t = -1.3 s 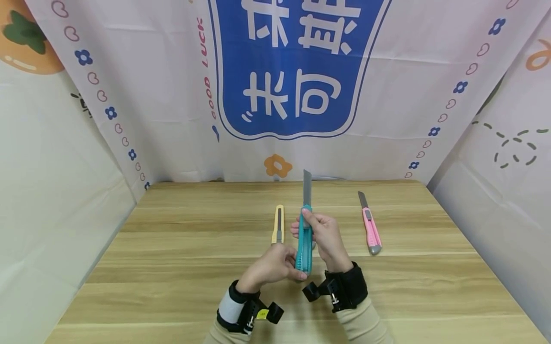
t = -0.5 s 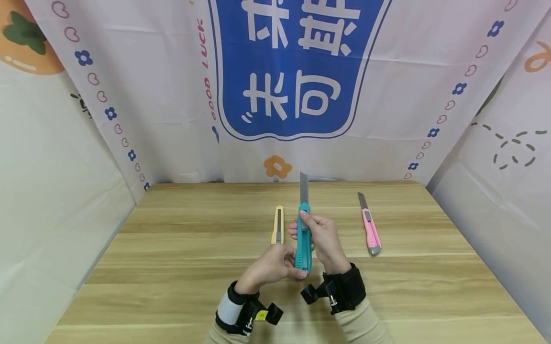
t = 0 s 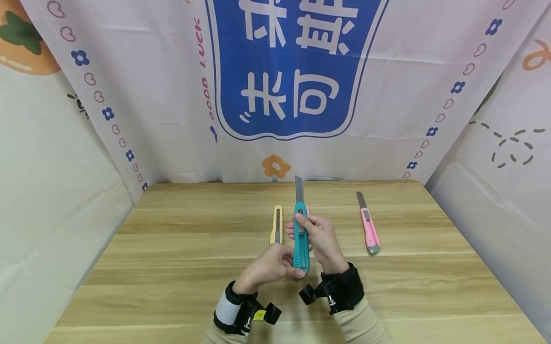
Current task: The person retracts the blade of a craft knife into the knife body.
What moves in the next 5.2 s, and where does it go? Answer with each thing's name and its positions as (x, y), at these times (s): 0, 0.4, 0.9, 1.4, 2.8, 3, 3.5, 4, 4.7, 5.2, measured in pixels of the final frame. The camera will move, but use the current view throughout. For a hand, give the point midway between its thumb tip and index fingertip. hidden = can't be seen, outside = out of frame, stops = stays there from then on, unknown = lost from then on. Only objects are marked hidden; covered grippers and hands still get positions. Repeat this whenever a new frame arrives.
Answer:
teal craft knife: (301, 237) (301, 235) (301, 236) (301, 236) (299, 235) (298, 235) (297, 235) (299, 231) (302, 225) (301, 226)

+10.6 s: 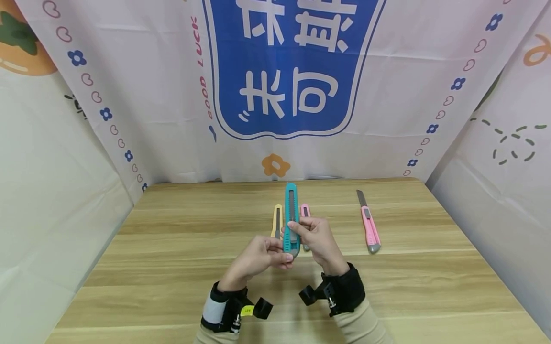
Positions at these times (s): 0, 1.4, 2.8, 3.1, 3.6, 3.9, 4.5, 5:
teal craft knife: (292, 219) (289, 217) (293, 212) (297, 214) (325, 218) (332, 218) (337, 223) (337, 223)
left hand: (285, 256) (283, 252) (288, 246) (293, 248) (288, 240) stops
right hand: (281, 222) (278, 223) (282, 221) (287, 222) (316, 224) (322, 224) (330, 230) (331, 230)

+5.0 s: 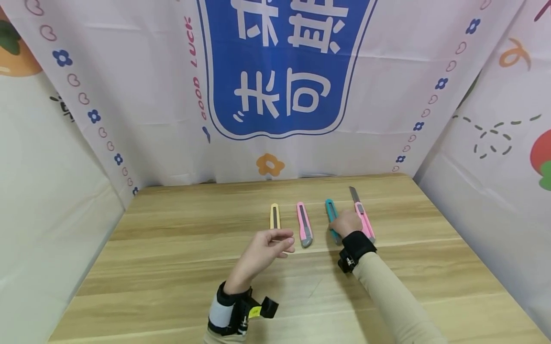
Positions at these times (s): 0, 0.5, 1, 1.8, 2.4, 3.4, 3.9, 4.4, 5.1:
teal craft knife: (333, 220) (332, 219) (343, 212) stops
pink craft knife: (364, 221) (364, 221) (364, 221) (363, 220) (363, 221) (351, 211) (333, 207) (319, 207) (300, 209)
left hand: (286, 236) (284, 237) (287, 240) (287, 239) (285, 236) (287, 236) (291, 237) stops
right hand: (327, 227) (327, 227) (330, 223) (353, 229) (355, 230) (342, 218) (325, 211) (309, 214) (289, 219)

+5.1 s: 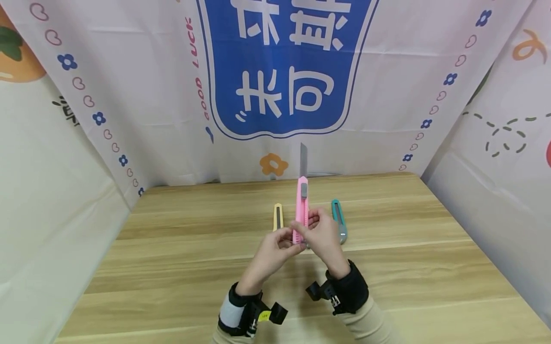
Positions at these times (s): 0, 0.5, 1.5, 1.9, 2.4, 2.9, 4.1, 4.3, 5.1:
pink craft knife: (301, 210) (298, 211) (309, 232) (310, 234) (311, 235) (309, 233) stops
left hand: (297, 241) (295, 242) (304, 263) (305, 267) (307, 268) (305, 265) stops
right hand: (291, 220) (289, 221) (297, 207) stops

